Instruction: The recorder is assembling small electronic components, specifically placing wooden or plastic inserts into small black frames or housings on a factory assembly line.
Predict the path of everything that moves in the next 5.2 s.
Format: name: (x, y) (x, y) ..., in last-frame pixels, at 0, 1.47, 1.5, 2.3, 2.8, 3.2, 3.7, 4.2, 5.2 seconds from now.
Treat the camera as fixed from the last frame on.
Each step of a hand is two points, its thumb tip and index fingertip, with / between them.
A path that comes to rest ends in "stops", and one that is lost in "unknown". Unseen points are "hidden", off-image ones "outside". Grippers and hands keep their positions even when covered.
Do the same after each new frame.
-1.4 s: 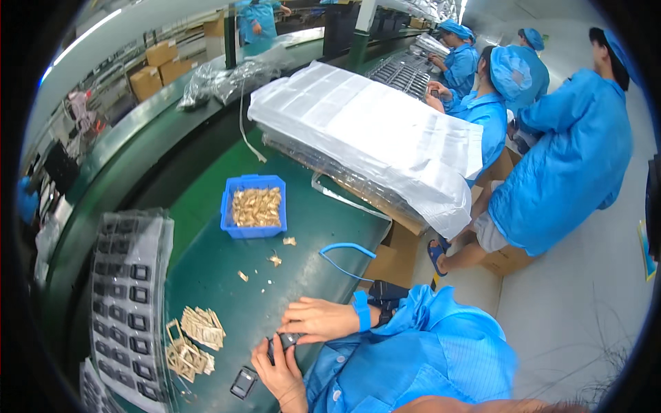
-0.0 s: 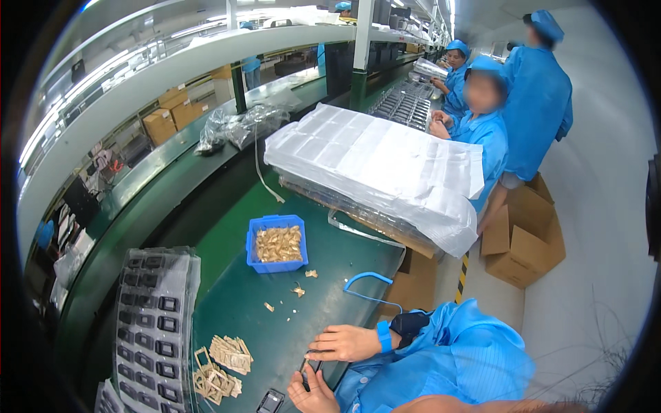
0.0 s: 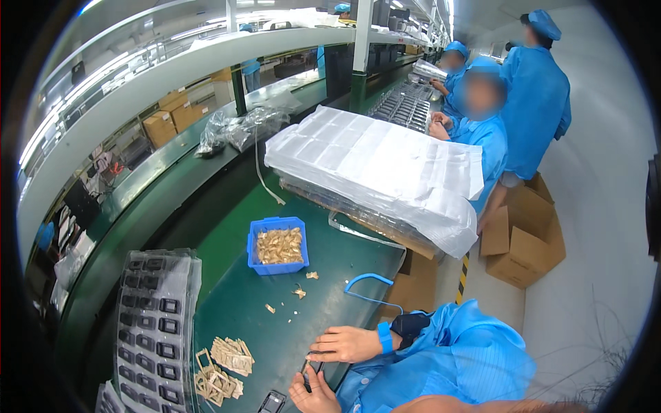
black plastic housing: (311, 371) (310, 375) (311, 372) (313, 358) (309, 371) (307, 374) (313, 367) (318, 360) (310, 367)
right hand: (330, 357)/(307, 354) (317, 357)/(291, 361) (312, 355)/(283, 360) (295, 404)/(274, 399) (321, 361)/(305, 354) (316, 371)/(301, 362) (322, 367)/(310, 360) (333, 358)/(317, 349) (331, 363)/(312, 360)

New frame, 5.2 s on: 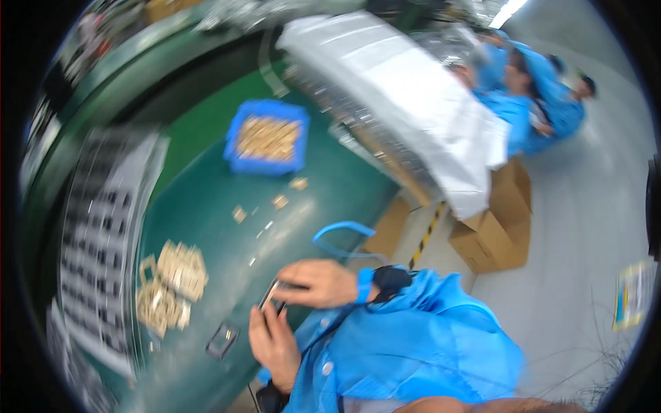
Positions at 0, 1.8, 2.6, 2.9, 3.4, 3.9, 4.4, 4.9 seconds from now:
black plastic housing: (275, 296) (251, 277) (257, 278) (260, 275) (268, 284) (271, 292) (272, 289) (273, 298)
left hand: (279, 313)/(266, 304) (242, 275)/(236, 269) (254, 276)/(248, 268) (256, 272)/(250, 265) (272, 291)/(261, 279) (279, 301)/(266, 292) (277, 303)/(265, 293) (281, 308)/(268, 295)
right hand: (299, 296)/(279, 289) (276, 290)/(266, 283) (279, 285)/(269, 278) (281, 284)/(269, 276) (283, 287)/(271, 280) (285, 288)/(274, 277) (442, 128)/(446, 111) (288, 298)/(277, 284)

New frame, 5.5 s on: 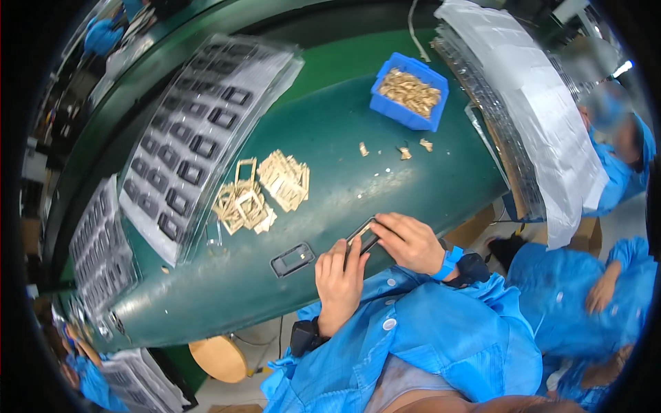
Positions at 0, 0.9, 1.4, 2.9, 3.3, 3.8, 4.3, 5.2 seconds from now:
black plastic housing: (364, 236) (388, 232) (383, 229) (370, 236) (369, 237) (371, 237) (373, 236) (377, 235)
tan adhesive backing strip: (362, 231) (374, 227) (379, 225) (365, 232) (365, 233) (368, 231) stops
left hand: (363, 257)/(357, 238) (383, 252)/(375, 223) (191, 294)/(172, 294) (374, 261)/(363, 238) (373, 262)/(363, 241) (377, 260)/(366, 237) stops
right hand: (379, 243)/(374, 226) (395, 221)/(394, 218) (391, 214)/(393, 211) (387, 245)/(372, 223) (387, 247)/(372, 224) (379, 230)/(379, 224) (379, 231)/(378, 223) (376, 226)/(378, 223)

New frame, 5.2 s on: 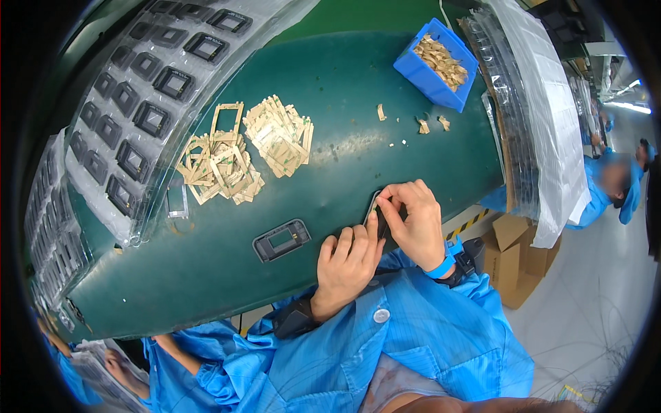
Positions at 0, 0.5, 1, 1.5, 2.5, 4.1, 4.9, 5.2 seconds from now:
black plastic housing: (380, 211) (374, 213) (376, 212) (367, 225) (370, 222) (359, 227) (370, 225) (368, 228)
tan adhesive backing strip: (375, 204) (374, 210) (378, 260) hidden hidden hidden hidden hidden
left hand: (378, 239)/(371, 215) (377, 239)/(369, 215) (366, 241)/(362, 211) (353, 237)/(347, 208) (360, 217)/(359, 208) (344, 223)/(350, 207) (354, 219)/(355, 209) (357, 219)/(357, 212)
right hand: (382, 201)/(385, 198) (380, 214)/(384, 206) (391, 258)/(397, 254) (475, 100)/(477, 95) (374, 213)/(375, 206) (368, 216)/(379, 211) (387, 216)/(378, 209) (378, 219)/(373, 212)

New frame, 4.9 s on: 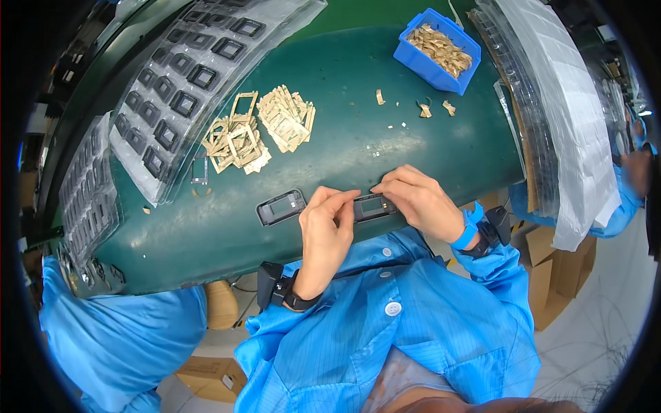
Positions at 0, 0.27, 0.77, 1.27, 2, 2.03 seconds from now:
left hand: (355, 200)/(357, 190) (359, 200)/(360, 193) (356, 211)/(354, 195) (363, 229)/(362, 221) (360, 221)/(356, 214) (360, 221)/(356, 213)
right hand: (390, 199)/(379, 190) (381, 201)/(374, 193) (400, 196)/(389, 185) (387, 222)/(386, 214) (392, 208)/(387, 202) (391, 208)/(387, 202)

